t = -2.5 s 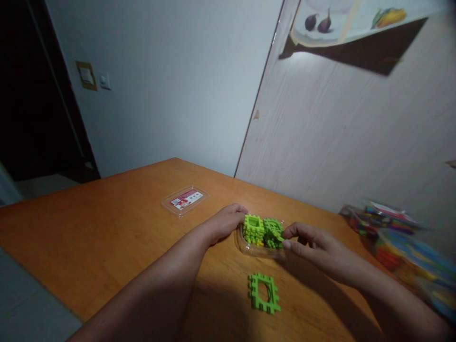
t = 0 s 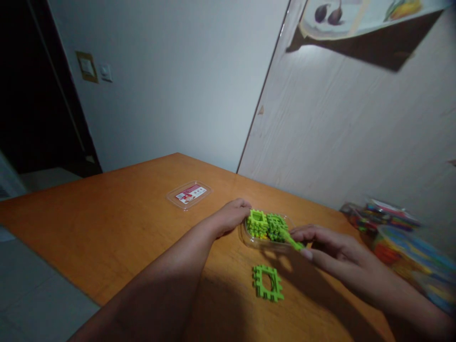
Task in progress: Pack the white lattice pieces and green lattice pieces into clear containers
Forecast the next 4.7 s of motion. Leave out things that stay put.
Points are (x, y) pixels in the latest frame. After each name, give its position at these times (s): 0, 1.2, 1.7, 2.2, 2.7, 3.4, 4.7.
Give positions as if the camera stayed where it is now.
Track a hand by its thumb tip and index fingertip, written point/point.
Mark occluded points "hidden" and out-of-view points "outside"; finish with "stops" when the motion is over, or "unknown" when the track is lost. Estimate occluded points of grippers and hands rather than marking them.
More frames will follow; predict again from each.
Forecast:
green lattice piece: (291, 240) (262, 237) hidden hidden hidden hidden hidden
green lattice piece with round hole: (268, 281) (268, 281) (268, 281) (272, 271) (268, 229) hidden hidden
green lattice piece with round hole: hidden hidden hidden (265, 283) (265, 283) (266, 282) (283, 240)
right hand: (300, 252)/(292, 247) (264, 236)/(267, 247) (278, 274)/(285, 282) (283, 284)/(279, 289) (272, 233)/(272, 240) (275, 304)/(273, 301) (294, 246)/(293, 250)

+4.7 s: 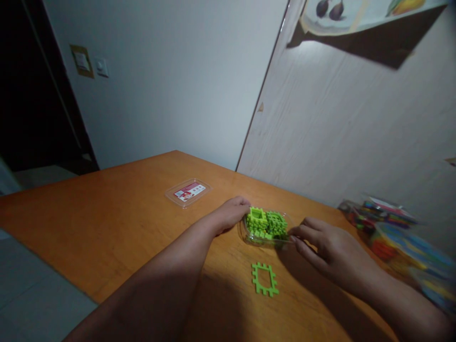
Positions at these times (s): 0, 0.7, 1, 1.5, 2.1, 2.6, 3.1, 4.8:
green lattice piece with square hole: (264, 278) (269, 272) (295, 235) (287, 237) (268, 238) (263, 236) (267, 236) hidden
right hand: (293, 242)/(292, 247) (280, 288)/(278, 294) (310, 245)/(305, 251) (293, 231)/(296, 241) (272, 238)/(271, 238) (267, 234)/(270, 234) (269, 227)/(274, 230) (310, 251)/(305, 241)

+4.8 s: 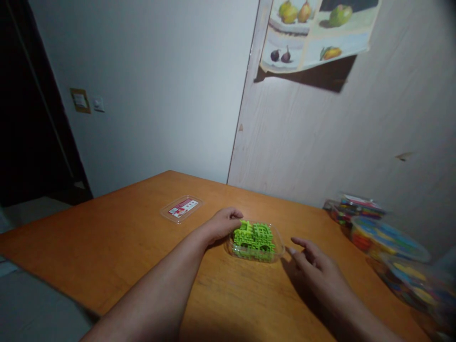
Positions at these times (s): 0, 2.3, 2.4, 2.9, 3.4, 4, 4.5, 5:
clear plastic lid with label: (182, 208) (215, 204) (231, 204) (269, 235) (260, 236) (257, 236) stops
left hand: (244, 226)/(245, 221) (201, 215)/(198, 218) (215, 216)/(212, 218) (248, 247)/(248, 248) (230, 226)/(231, 229) (232, 238)/(229, 244) (233, 241)/(230, 243) (237, 221)/(231, 226)
right hand: (293, 250)/(291, 242) (297, 247)/(289, 241) (298, 246)/(289, 241) (294, 247)/(286, 234) (290, 255)/(278, 232) (288, 258)/(276, 235) stops

